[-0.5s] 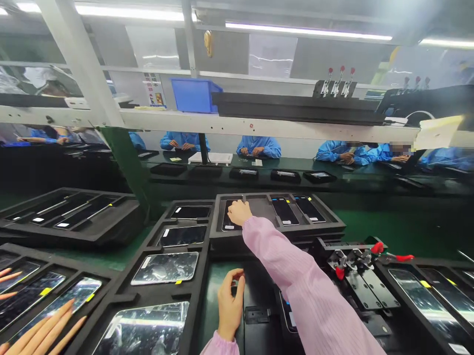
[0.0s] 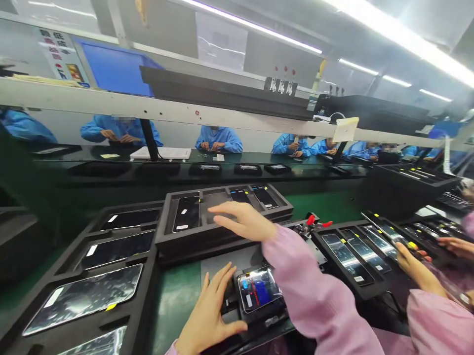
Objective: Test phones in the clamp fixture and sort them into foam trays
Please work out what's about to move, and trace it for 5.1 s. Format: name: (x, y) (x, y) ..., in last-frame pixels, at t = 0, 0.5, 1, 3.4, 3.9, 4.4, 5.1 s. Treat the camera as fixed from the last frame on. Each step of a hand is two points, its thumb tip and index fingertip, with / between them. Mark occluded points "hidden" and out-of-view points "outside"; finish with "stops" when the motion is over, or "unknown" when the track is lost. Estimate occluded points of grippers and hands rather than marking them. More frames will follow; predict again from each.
phone with yellow tab: (259, 289) (256, 288) (266, 283) (267, 284) (267, 284) (267, 284) (276, 281)
black sliding phone holder: (261, 313) (258, 311) (268, 303) (272, 305) (272, 305) (272, 305) (283, 300)
red-handled toggle clamp: (291, 252) (294, 253) (292, 218) stops
left hand: (243, 323)/(235, 270) (244, 321)/(246, 267) (266, 317)/(265, 265) unknown
right hand: (219, 223)/(210, 216) (291, 247)/(297, 242) (314, 220)/(309, 219) (415, 223)/(425, 221) unknown

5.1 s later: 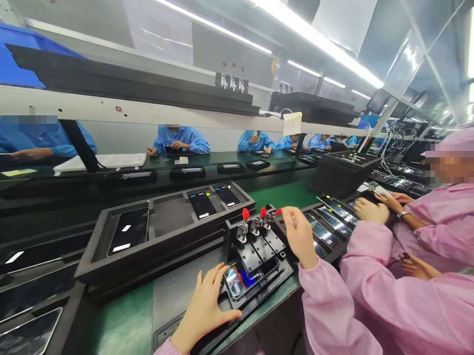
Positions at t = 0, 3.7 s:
right hand: (283, 213)/(278, 216) (120, 220)/(129, 221)

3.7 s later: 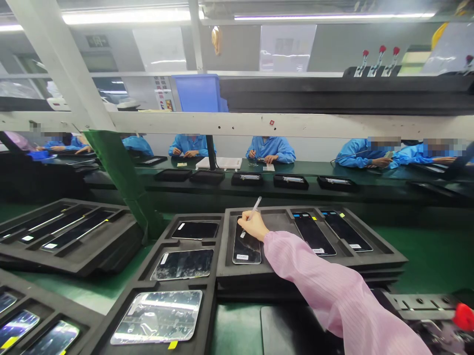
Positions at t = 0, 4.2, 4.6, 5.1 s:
right hand: (242, 221)/(248, 224) outside unknown

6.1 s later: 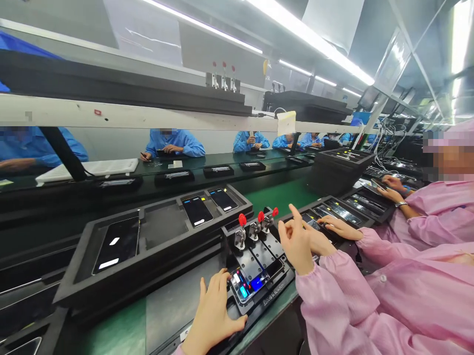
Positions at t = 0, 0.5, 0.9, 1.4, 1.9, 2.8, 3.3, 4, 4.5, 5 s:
phone with yellow tab: (253, 281) (180, 339) (166, 352) (172, 348) (169, 352) (135, 294) (148, 231) (165, 225) stops
phone with yellow tab: (197, 211) (197, 211) (197, 211) (197, 211) (197, 211) (197, 211) (197, 211) (192, 212) outside outside
black sliding phone holder: (258, 298) outside outside outside stops
left hand: (240, 314)/(234, 280) outside/(140, 332) outside/(115, 339) outside/(114, 342) outside/(112, 343) outside/(112, 347) outside/(119, 338) outside/(116, 341) outside/(114, 330) (153, 326)/(161, 317)
right hand: (282, 224)/(290, 206) outside/(184, 329) (203, 299)/(194, 299) (211, 311)/(195, 283) (211, 316)/(188, 292) (132, 306)/(138, 245) (133, 230)/(153, 204) (178, 215)/(196, 193) outside/(132, 322) outside/(160, 303)

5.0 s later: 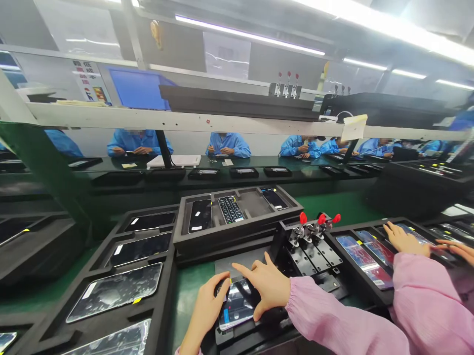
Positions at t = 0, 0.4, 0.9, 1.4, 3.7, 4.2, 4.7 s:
phone with yellow tab: (238, 304) (271, 291) (275, 291) (278, 285) stops
black sliding phone holder: (244, 330) (276, 313) (279, 316) (281, 310) stops
red-handled toggle clamp: (303, 218) (303, 218) (310, 252) (298, 247) stops
left hand: (229, 280)/(232, 276) (257, 277)/(259, 285) (260, 269)/(263, 273) (256, 274)/(257, 258) (264, 191)/(264, 187) (256, 213)/(261, 195) (255, 322)/(247, 284)
right hand: (254, 326)/(234, 265) (303, 222)/(304, 208) (312, 253)/(310, 253) (319, 290)/(310, 283) unknown

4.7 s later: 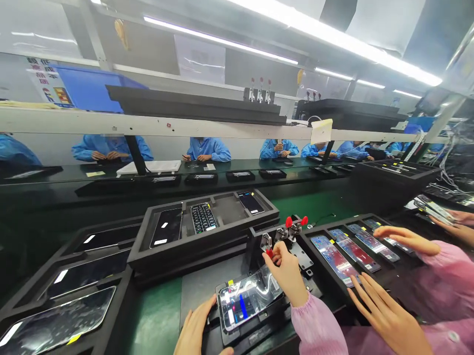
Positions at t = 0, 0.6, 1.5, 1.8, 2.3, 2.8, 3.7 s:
red-handled toggle clamp: (269, 254) (269, 255) (269, 253) (272, 225) stops
red-handled toggle clamp: (289, 223) (289, 223) (289, 223) (289, 223) (294, 238) (284, 247) (282, 249)
left hand: (221, 344)/(215, 301) (223, 340)/(218, 304) (222, 339)/(217, 303) (230, 339)/(225, 302) (245, 328)/(244, 287) (245, 329)/(242, 282) (250, 341)/(240, 284)
right hand: (266, 254)/(273, 256) (266, 254)/(274, 258) (268, 254)/(274, 248) (294, 235)/(300, 220) (297, 243)/(294, 238) (293, 259)/(290, 248) (280, 250)/(285, 253)

